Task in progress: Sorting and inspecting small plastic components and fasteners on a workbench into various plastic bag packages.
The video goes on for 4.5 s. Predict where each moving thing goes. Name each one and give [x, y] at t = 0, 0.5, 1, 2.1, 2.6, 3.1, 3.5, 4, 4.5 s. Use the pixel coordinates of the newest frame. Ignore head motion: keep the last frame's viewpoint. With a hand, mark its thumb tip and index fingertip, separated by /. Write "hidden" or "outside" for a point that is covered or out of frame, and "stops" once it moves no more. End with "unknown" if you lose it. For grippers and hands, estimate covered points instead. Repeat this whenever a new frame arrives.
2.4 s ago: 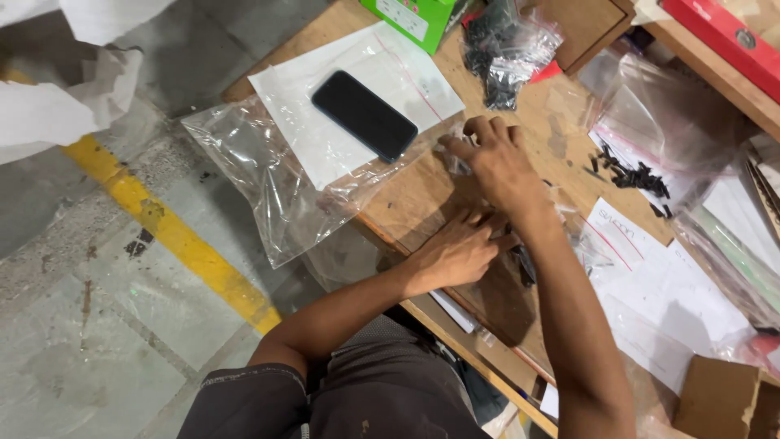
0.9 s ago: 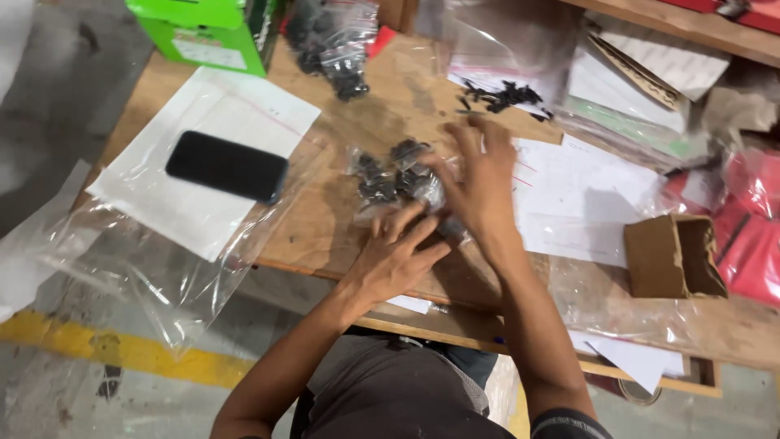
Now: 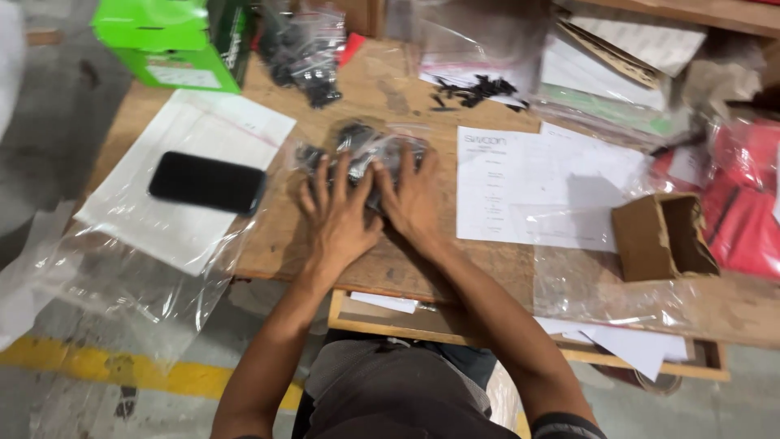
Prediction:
handful of black screws: [479, 91] [479, 91] [479, 91] [452, 147] [455, 160] stops
left hand: [381, 226]/[373, 169] [378, 206]/[369, 168] [469, 119]/[475, 111] [435, 111]/[464, 112] [431, 116]/[464, 118] [429, 115]/[463, 117] [427, 114]/[464, 115] [423, 113]/[464, 116] [420, 113]/[461, 116]
right hand: [378, 166]/[406, 141] [468, 102]/[468, 77] [477, 107]/[475, 97] [494, 105]/[492, 111] [483, 106]/[479, 91] [476, 106]/[484, 106] [486, 105]/[483, 102] [474, 104]/[464, 91] [470, 98]/[465, 89]

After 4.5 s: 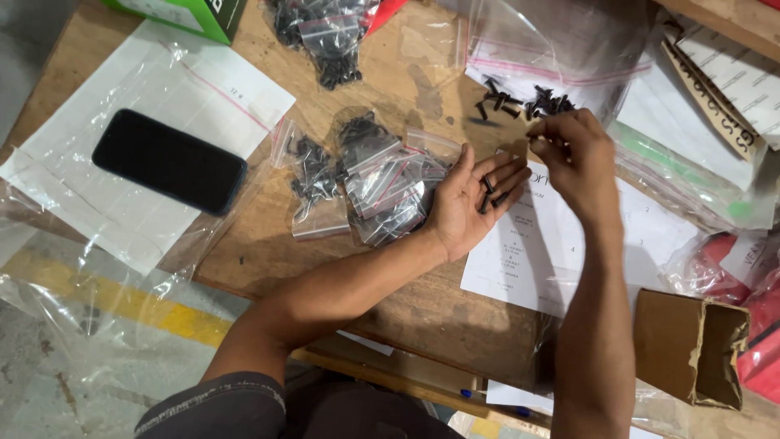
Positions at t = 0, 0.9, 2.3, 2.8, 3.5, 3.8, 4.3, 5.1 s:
right hand: [535, 140]/[534, 127] [552, 150]/[556, 142] [533, 139]/[535, 123] [529, 128]/[534, 114] [494, 117]/[499, 107] [532, 148]/[531, 129] [508, 98]/[511, 88] [567, 91]/[562, 87]

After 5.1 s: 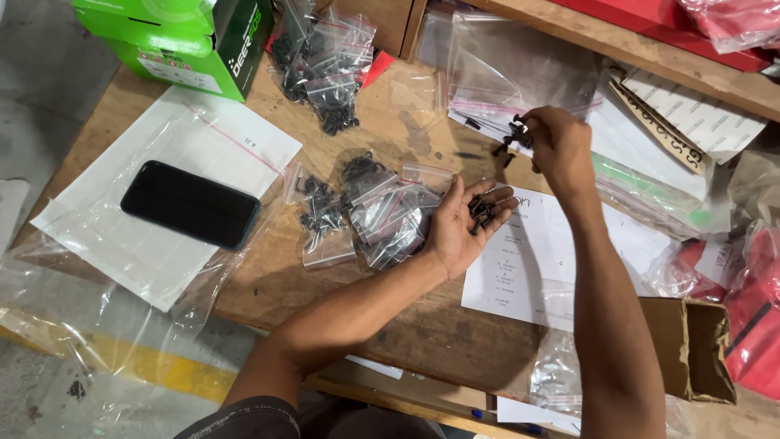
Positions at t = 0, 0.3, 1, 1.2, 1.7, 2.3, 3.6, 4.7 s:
handful of black screws: [481, 211] [481, 209] [482, 210] [481, 211] [490, 225] [523, 246] [513, 250] [506, 256]
left hand: [453, 175]/[496, 182] [453, 172]/[498, 179] [454, 173]/[497, 183] [455, 173]/[497, 184] [498, 191]/[516, 198] [551, 220]/[540, 240] [533, 223]/[545, 251] [513, 241]/[539, 241]
right hand: [532, 123]/[527, 121] [540, 168]/[522, 151] [521, 187]/[517, 172] [537, 176]/[536, 155] [551, 212]/[547, 197] [561, 233]/[533, 214] [558, 247]/[525, 224] [551, 246]/[513, 225]

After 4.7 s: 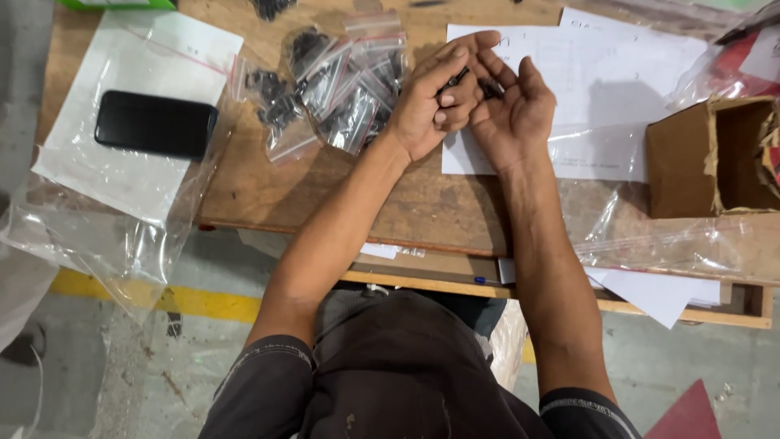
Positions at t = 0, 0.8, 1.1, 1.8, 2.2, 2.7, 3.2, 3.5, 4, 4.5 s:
handful of black screws: [473, 85] [471, 88] [465, 91] [477, 81] [470, 86] [484, 73] [464, 85] [461, 92] stops
left hand: [464, 52]/[496, 45] [427, 57]/[444, 53] [442, 48]/[465, 48] [454, 57]/[473, 63] [451, 53]/[465, 48] [440, 51]/[458, 39] [453, 62]/[473, 54] [446, 53]/[462, 49] [452, 57]/[467, 49] [404, 33]/[429, 37]
right hand: [529, 64]/[480, 54] [521, 59]/[471, 53] [513, 57]/[460, 51] [543, 45]/[472, 37] [531, 50]/[469, 48] [574, 42]/[493, 12] [519, 55]/[467, 65] [513, 56]/[455, 62] [511, 57]/[452, 66] [512, 55]/[450, 50]

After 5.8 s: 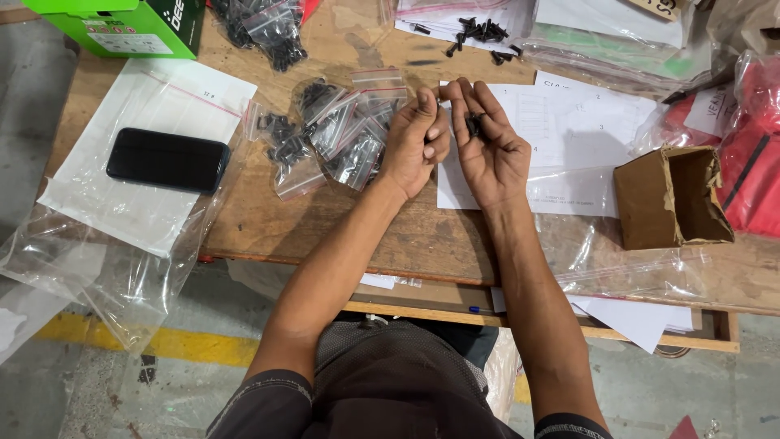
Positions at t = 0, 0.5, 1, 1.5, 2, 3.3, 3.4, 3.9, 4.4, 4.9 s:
left hand: [424, 95]/[455, 102] [428, 103]/[445, 127] [462, 126]/[467, 116] [439, 104]/[463, 82] [465, 116]/[476, 77] [460, 97]/[474, 72] [454, 90]/[472, 69] [440, 102]/[444, 67] [471, 130]/[491, 77] [475, 146]/[488, 69]
right hand: [487, 118]/[477, 85] [508, 106]/[475, 90] [517, 109]/[472, 92] [517, 108]/[468, 95] [505, 115]/[468, 111] [498, 111]/[463, 111] [498, 111]/[459, 110] [507, 115]/[466, 104] [503, 115]/[478, 111] [500, 114]/[472, 114]

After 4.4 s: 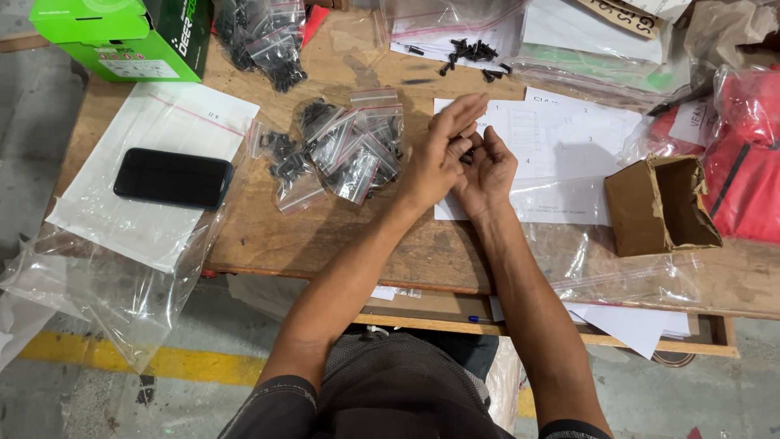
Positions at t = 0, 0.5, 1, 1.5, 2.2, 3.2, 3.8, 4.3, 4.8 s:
handful of black screws: [467, 156] [466, 152] [466, 150] [443, 182] [420, 197] [434, 190] hidden hidden hidden
small empty clear zip bag: hidden hidden hidden hidden hidden [406, 70] [450, 169] [464, 162] [466, 161]
left hand: [462, 147]/[478, 96] [467, 162]/[475, 89] [469, 150]/[480, 95] [429, 154]/[452, 147] [403, 169]/[418, 182] [428, 161]/[442, 169] [446, 162]/[454, 164] [470, 168]/[466, 165] [460, 161]/[462, 159]
right hand: [493, 132]/[469, 129] [490, 131]/[463, 131] [488, 131]/[464, 126] [445, 156]/[439, 149] [431, 161]/[426, 141] [412, 88]/[418, 76] [458, 178]/[455, 160] [477, 165]/[479, 157] [475, 164]/[477, 159]

